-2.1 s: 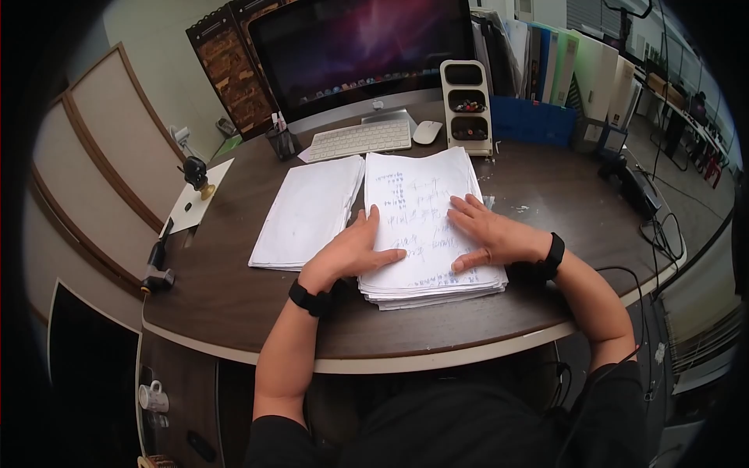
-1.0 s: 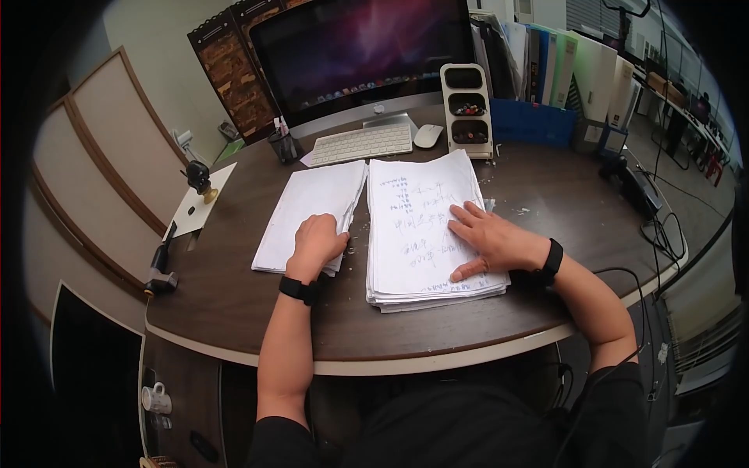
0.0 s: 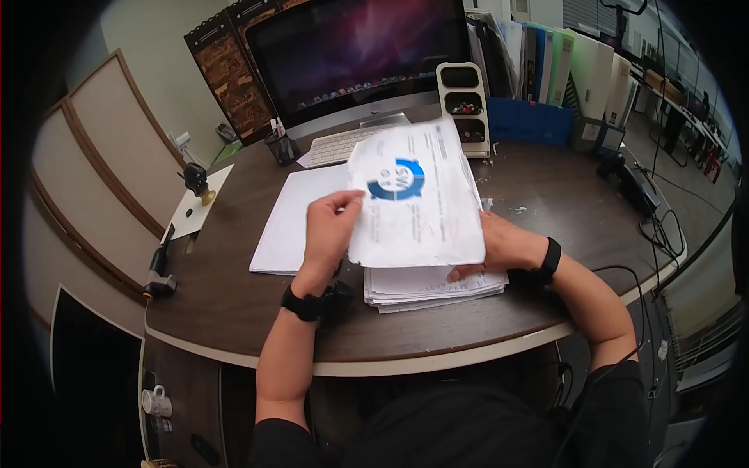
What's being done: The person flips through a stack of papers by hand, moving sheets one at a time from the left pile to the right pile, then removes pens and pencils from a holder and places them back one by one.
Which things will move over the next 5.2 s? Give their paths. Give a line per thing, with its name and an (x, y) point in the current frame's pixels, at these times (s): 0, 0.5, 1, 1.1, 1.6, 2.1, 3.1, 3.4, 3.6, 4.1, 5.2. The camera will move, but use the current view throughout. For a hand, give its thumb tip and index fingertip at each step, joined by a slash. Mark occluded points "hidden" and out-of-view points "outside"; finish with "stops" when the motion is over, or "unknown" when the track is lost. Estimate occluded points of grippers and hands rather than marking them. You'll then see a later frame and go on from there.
sheet with blue SWOT diagram: (415, 195) (429, 221) stops
sheet with printed text paragraphs: (298, 214) (298, 214) (298, 214) (298, 214) (298, 214) (298, 214) (298, 214) (298, 214) (298, 214) (306, 211) (306, 178)
left hand: (358, 201)/(363, 197) (381, 238)/(384, 235) (379, 237)/(384, 235) (378, 238)/(384, 234) (383, 235)/(385, 235) (377, 231)/(375, 227) (345, 232)/(325, 233) (343, 236)/(326, 237) (343, 234)/(325, 236) (334, 240)/(324, 234) (290, 200)/(291, 199)
right hand: (456, 283)/(443, 227) (464, 261)/(447, 222) (495, 209)/(486, 189) (483, 207)/(475, 193) (453, 264)/(459, 227) (454, 265)/(461, 229) (449, 274)/(447, 230) stops

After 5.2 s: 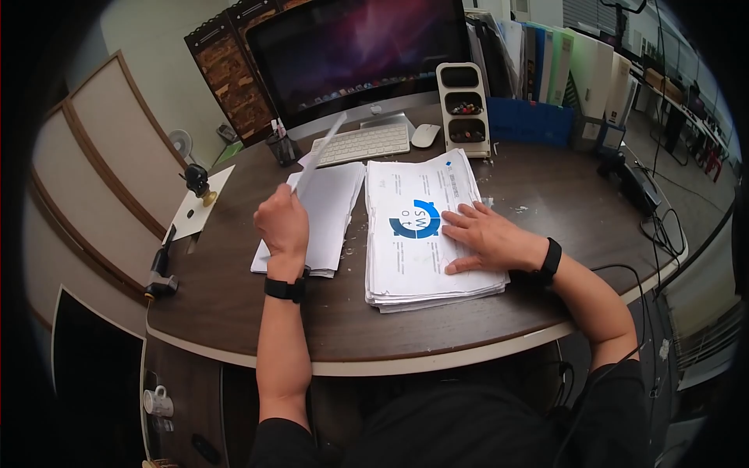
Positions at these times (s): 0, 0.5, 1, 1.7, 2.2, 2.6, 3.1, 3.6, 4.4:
sheet with printed text paragraphs: (308, 178) (399, 156) (428, 219) stops
left hand: (292, 201)/(292, 200) (347, 203)/(354, 178) (382, 241)/(388, 234) (386, 241)/(388, 233) (384, 243)/(385, 233) (389, 248)/(390, 242) (396, 247)/(391, 246) stops
right hand: (450, 273)/(448, 230) (451, 273)/(446, 232) (458, 259)/(439, 227) stops

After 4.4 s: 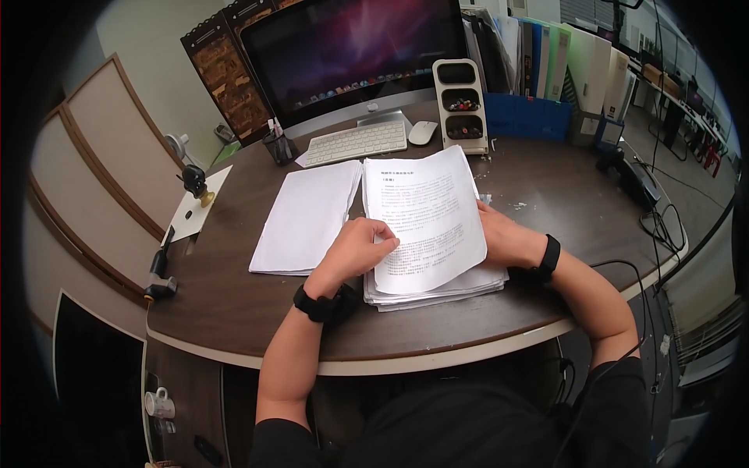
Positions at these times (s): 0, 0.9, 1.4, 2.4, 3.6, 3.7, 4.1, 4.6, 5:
left hand: (395, 244)/(389, 245) (395, 248)/(389, 246) (393, 246)/(390, 244) (382, 250)/(385, 217) (406, 304)/(392, 223) stops

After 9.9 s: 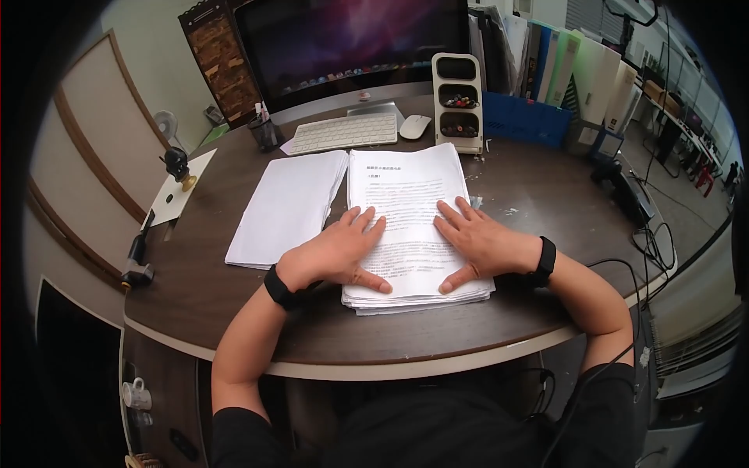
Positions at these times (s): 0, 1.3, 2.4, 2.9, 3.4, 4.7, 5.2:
left hand: (384, 296)/(375, 220) (364, 236)/(358, 217) (353, 209)/(332, 228) (366, 237)/(339, 243) (363, 234)/(339, 242) stops
right hand: (444, 295)/(443, 220) (451, 225)/(459, 204) (469, 187)/(482, 193) (455, 229)/(484, 222) (453, 231)/(486, 225) (453, 230)/(487, 226) (456, 221)/(485, 224)

